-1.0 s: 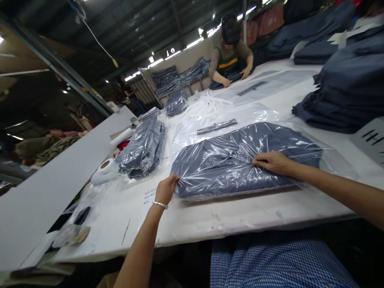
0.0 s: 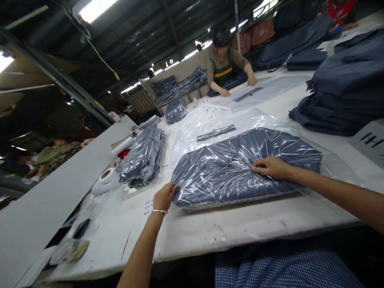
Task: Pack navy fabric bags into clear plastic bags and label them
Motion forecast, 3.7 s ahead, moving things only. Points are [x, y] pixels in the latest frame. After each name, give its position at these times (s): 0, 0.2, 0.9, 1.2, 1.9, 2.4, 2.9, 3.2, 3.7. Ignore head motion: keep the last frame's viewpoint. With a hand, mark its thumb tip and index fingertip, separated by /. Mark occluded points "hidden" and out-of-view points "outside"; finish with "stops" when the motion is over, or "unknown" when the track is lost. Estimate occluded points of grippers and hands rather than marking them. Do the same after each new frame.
navy fabric bag in clear plastic: [243, 169] [243, 169] [223, 171] [218, 174] stops
left hand: [177, 186]/[177, 187] [173, 184]/[173, 186] [202, 195]/[203, 186] [198, 198]/[204, 192] [194, 198]/[203, 192] unknown
right hand: [252, 170]/[257, 173] [252, 170]/[256, 173] [253, 170]/[256, 172] [299, 178]/[291, 166] [328, 147]/[323, 151] [377, 144]/[345, 145] [357, 145]/[358, 159] [349, 148]/[343, 153] [293, 155]/[294, 157]

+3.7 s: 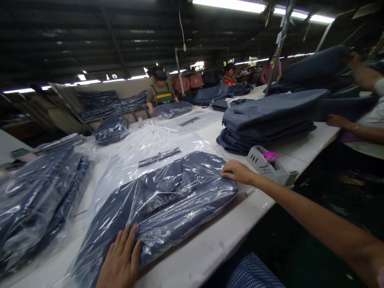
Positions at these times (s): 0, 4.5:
right hand: [221, 175]/[221, 177] [264, 153]/[264, 152]

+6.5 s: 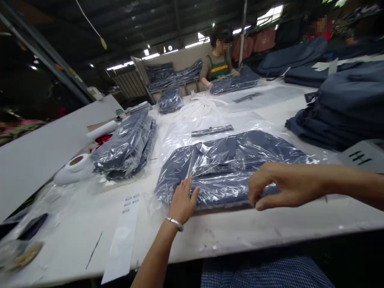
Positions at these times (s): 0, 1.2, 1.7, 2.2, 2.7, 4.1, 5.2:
navy fabric bag in clear plastic: [231, 170] [216, 176] [211, 177] [218, 172] [220, 174] [229, 173] [227, 172]
strip of clear tape: [254, 206] hidden hidden hidden [200, 183] [186, 177] hidden
left hand: [197, 190]/[191, 176] [184, 182]/[186, 177] [184, 183]/[186, 177] [179, 183]/[182, 178] [181, 184]/[180, 186] [183, 185]/[181, 187] [200, 187]/[199, 178]

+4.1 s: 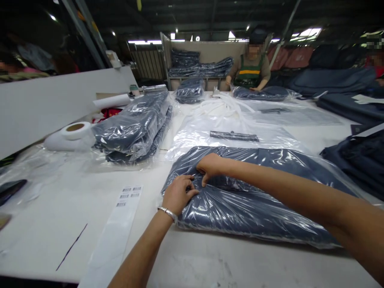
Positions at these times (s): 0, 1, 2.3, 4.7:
navy fabric bag in clear plastic: [261, 194] [268, 196] outside [299, 262]
white barcode label sheet: [114, 234] hidden hidden [113, 226]
left hand: [198, 191]/[195, 193] [219, 200]/[218, 188] outside/[309, 238] [113, 254]/[95, 242]
right hand: [203, 181]/[204, 172] [312, 255]/[280, 242] outside outside

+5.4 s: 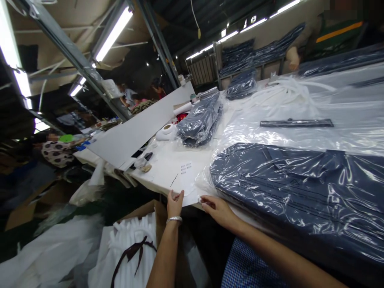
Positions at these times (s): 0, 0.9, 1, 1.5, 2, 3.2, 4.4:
white barcode label sheet: [188, 184] [203, 218] [206, 211] [211, 216] [197, 208] [189, 172] [189, 172]
small barcode sticker: [184, 173] [184, 173] [184, 173] [202, 213] [182, 205] [257, 193] [290, 190]
left hand: [183, 191]/[173, 190] [180, 238]/[173, 226] [192, 229]/[186, 215] [209, 219]/[197, 203] [178, 210]/[170, 203] [270, 216]/[280, 198] [313, 184]/[299, 167]
right hand: [201, 205]/[198, 199] [206, 211]/[203, 211] [209, 214]/[205, 211] [214, 222]/[208, 218] [202, 198]/[201, 199] [276, 200]/[275, 189] [340, 195]/[331, 176]

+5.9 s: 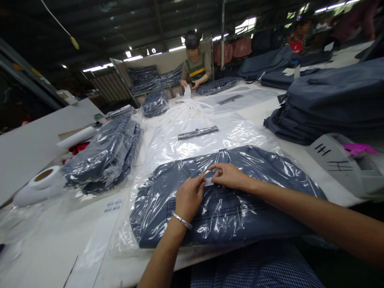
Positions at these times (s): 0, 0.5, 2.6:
navy fabric bag in clear plastic: [225, 196] [225, 196] [48, 153]
small barcode sticker: [208, 182] [209, 181] [51, 111]
left hand: [202, 184]/[206, 175] [205, 187]/[207, 176] [28, 208]/[50, 202]
right hand: [214, 180]/[209, 172] [214, 179]/[208, 167] [99, 108]/[98, 111]

